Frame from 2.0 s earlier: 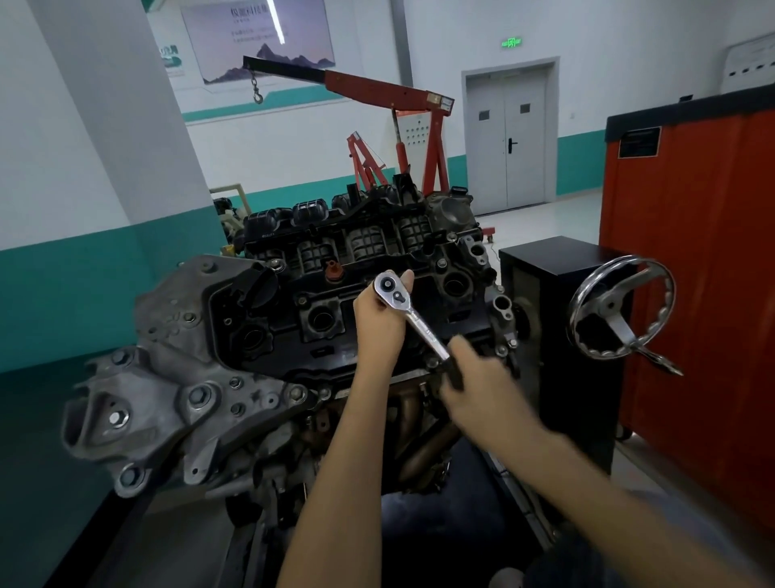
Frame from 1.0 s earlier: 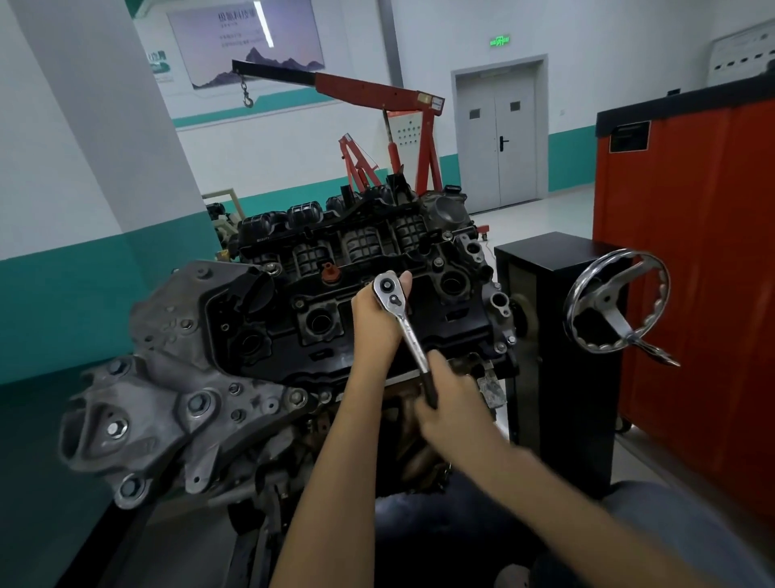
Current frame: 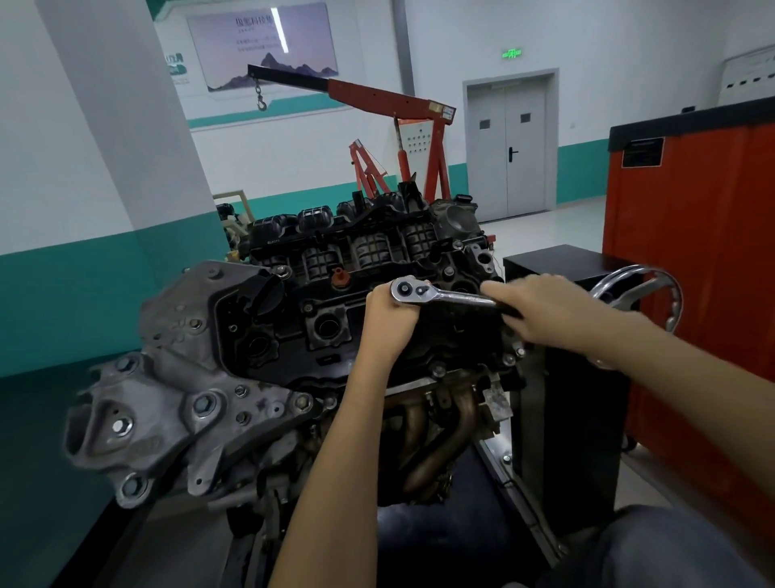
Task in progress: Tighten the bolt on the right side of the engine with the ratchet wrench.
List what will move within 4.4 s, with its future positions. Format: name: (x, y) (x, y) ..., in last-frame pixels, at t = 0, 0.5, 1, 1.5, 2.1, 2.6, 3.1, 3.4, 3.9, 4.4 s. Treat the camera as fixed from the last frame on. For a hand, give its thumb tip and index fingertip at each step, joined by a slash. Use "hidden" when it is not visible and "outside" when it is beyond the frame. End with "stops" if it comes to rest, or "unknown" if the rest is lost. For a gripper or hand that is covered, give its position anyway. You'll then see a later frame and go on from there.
chrome ratchet wrench with black grip: (473, 301) (424, 359) (455, 350) (467, 301) (472, 314) (415, 364) (466, 320) (430, 357) (462, 334) (470, 308)
left hand: (418, 291)/(432, 304) (418, 284)/(401, 304) (421, 285)/(410, 312) (414, 289)/(431, 292) (422, 291)/(433, 305) (418, 281)/(402, 310) (413, 288)/(417, 312) (418, 284)/(408, 315) (425, 278)/(410, 307) (423, 298)/(432, 310)
right hand: (497, 312)/(482, 294) (425, 401)/(421, 370) (462, 383)/(462, 360) (490, 310)/(477, 291) (494, 337)/(478, 317) (408, 409)/(408, 393) (485, 341)/(479, 325) (431, 397)/(434, 379) (477, 367)/(475, 355) (496, 332)/(483, 318)

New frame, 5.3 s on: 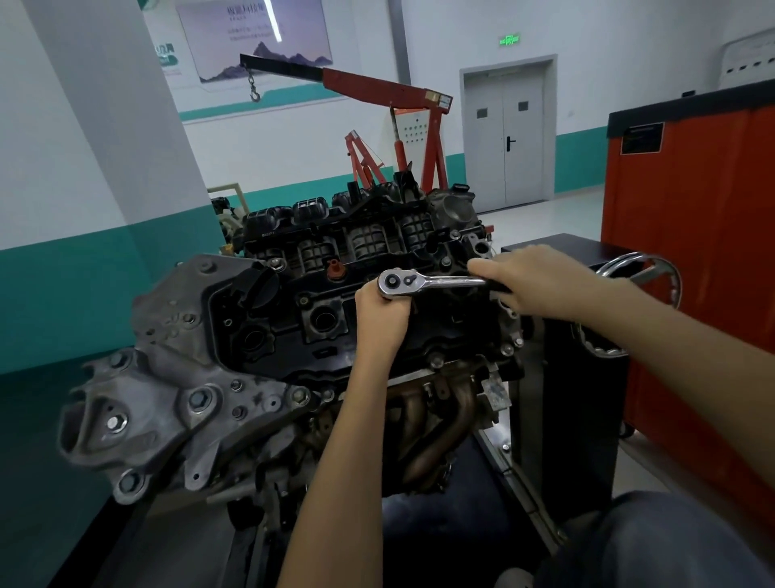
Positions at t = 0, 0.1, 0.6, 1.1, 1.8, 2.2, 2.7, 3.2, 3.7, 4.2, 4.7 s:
chrome ratchet wrench with black grip: (464, 281) (463, 302) (466, 312) (410, 356) (418, 356) (472, 296) (414, 355) (462, 324) (472, 302) (410, 355) (462, 321)
left hand: (406, 287)/(424, 283) (410, 279)/(418, 299) (421, 277)/(417, 301) (412, 271)/(404, 295) (418, 271)/(399, 300) (417, 283)/(431, 293) (416, 272)/(395, 296) (417, 276)/(415, 304) (419, 282)/(434, 292) (413, 273)/(396, 296) (414, 278)/(416, 299)
right hand: (488, 287)/(472, 269) (486, 320)/(477, 302) (488, 339)/(469, 316) (401, 402)/(403, 368) (409, 403)/(409, 377) (496, 316)/(480, 299) (408, 399)/(408, 376) (477, 353)/(474, 336) (496, 326)/(485, 309) (404, 402)/(410, 387) (480, 349)/(479, 331)

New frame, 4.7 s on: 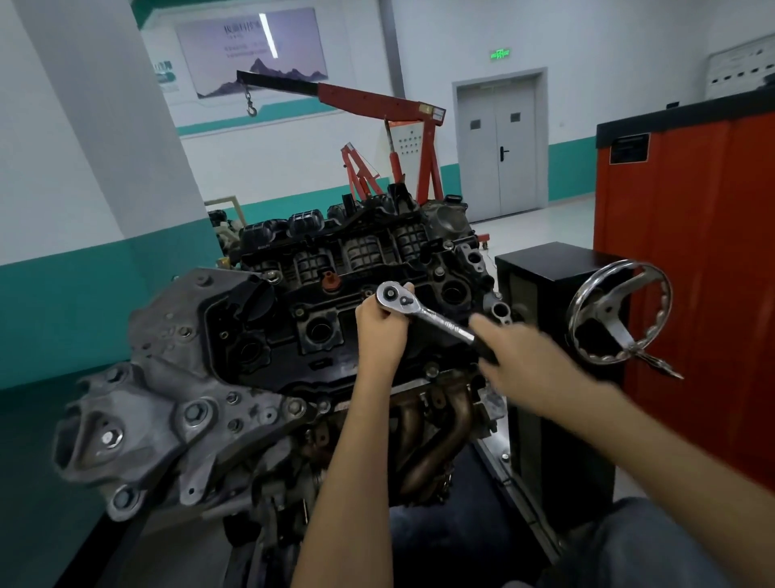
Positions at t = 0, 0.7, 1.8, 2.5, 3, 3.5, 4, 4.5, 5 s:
chrome ratchet wrench with black grip: (455, 330) (454, 315) (413, 365) (414, 363) (454, 303) (449, 340) (410, 365) (460, 317) (459, 330)
left hand: (407, 288)/(410, 309) (404, 295)/(416, 306) (418, 287)/(396, 312) (410, 284)/(391, 309) (401, 294)/(414, 288) (413, 289)/(407, 310) (406, 284)/(388, 307) (405, 291)/(417, 309) (415, 288)/(421, 307)
right hand: (474, 357)/(472, 340) (478, 334)/(470, 319) (408, 412)/(406, 387) (411, 410)/(411, 392) (481, 311)/(470, 296) (464, 376)/(452, 358) (406, 412)/(405, 398) (482, 335)/(473, 315) (480, 365)/(462, 350)

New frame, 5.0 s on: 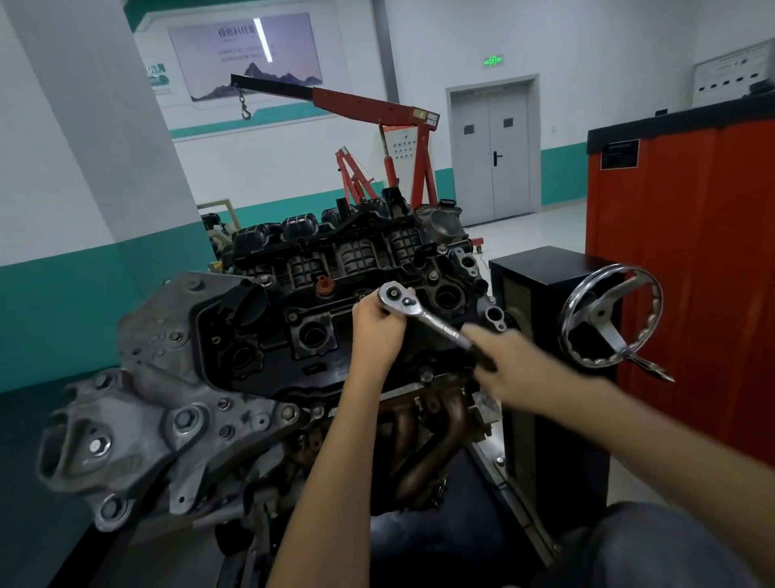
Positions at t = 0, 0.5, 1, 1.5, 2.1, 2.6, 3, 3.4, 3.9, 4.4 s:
chrome ratchet wrench with black grip: (453, 335) (401, 369) (452, 316) (448, 339) (409, 368) (437, 351) (449, 333) (439, 356) (453, 301) (406, 369)
left hand: (409, 292)/(415, 311) (402, 289)/(383, 316) (394, 305)/(408, 312) (405, 299)/(415, 312) (404, 295)/(401, 312) (404, 297)/(412, 313) (409, 295)/(408, 316) (413, 291)/(412, 312) (398, 300)/(411, 301) (404, 290)/(380, 316)
right hand: (474, 369)/(456, 354) (399, 417)/(400, 399) (478, 333)/(469, 318) (466, 373)/(452, 351) (407, 413)/(408, 393) (451, 388)/(455, 370) (472, 368)/(454, 355) (447, 395)/(449, 378) (479, 312)/(463, 296) (407, 412)/(403, 385)

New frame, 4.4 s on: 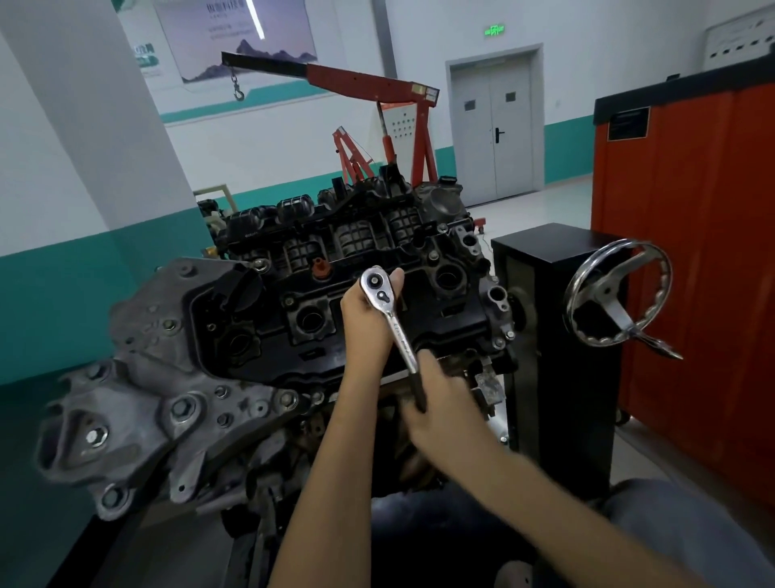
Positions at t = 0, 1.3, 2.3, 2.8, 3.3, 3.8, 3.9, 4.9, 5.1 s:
chrome ratchet wrench with black grip: (407, 353) (441, 332) (394, 355) (447, 326) (461, 298) (399, 356) (417, 348) (455, 280) (445, 323)
left hand: (403, 271)/(378, 299) (402, 275)/(400, 293) (398, 275)/(378, 298) (400, 282)/(413, 292) (404, 282)/(423, 286) (402, 272)/(382, 299) (402, 276)/(395, 305) (395, 288)/(405, 299) (397, 279)/(403, 297)
right hand: (408, 396)/(404, 368) (459, 367)/(461, 353) (384, 404)/(387, 375) (467, 362)/(464, 343) (490, 322)/(475, 304) (394, 404)/(395, 381) (425, 393)/(419, 367) (487, 286)/(475, 277) (465, 358)/(464, 341)

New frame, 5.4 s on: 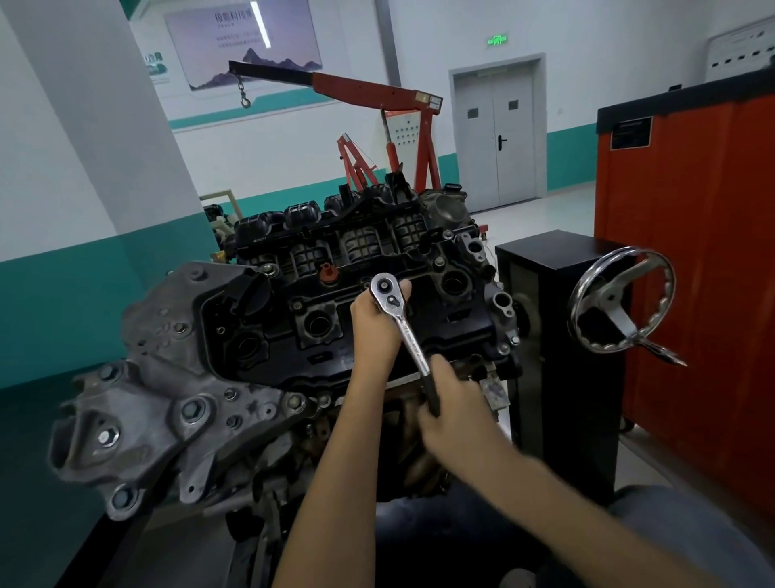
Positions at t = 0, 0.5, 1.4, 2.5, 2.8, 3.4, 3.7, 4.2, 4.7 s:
chrome ratchet wrench with black grip: (418, 355) (442, 340) (408, 359) (464, 291) (440, 343) (460, 298) (414, 355) (456, 299) (455, 327)
left hand: (409, 283)/(398, 309) (406, 279)/(401, 308) (408, 280)/(393, 307) (403, 290)/(419, 303) (409, 281)/(405, 312) (414, 273)/(398, 303) (407, 267)/(405, 290) (409, 272)/(395, 300) (420, 272)/(401, 301)
right hand: (420, 403)/(416, 372) (456, 380)/(460, 363) (402, 407)/(405, 387) (496, 306)/(482, 291) (454, 381)/(459, 364) (489, 308)/(476, 293) (398, 412)/(412, 414) (469, 320)/(479, 322) (464, 363)/(478, 364)

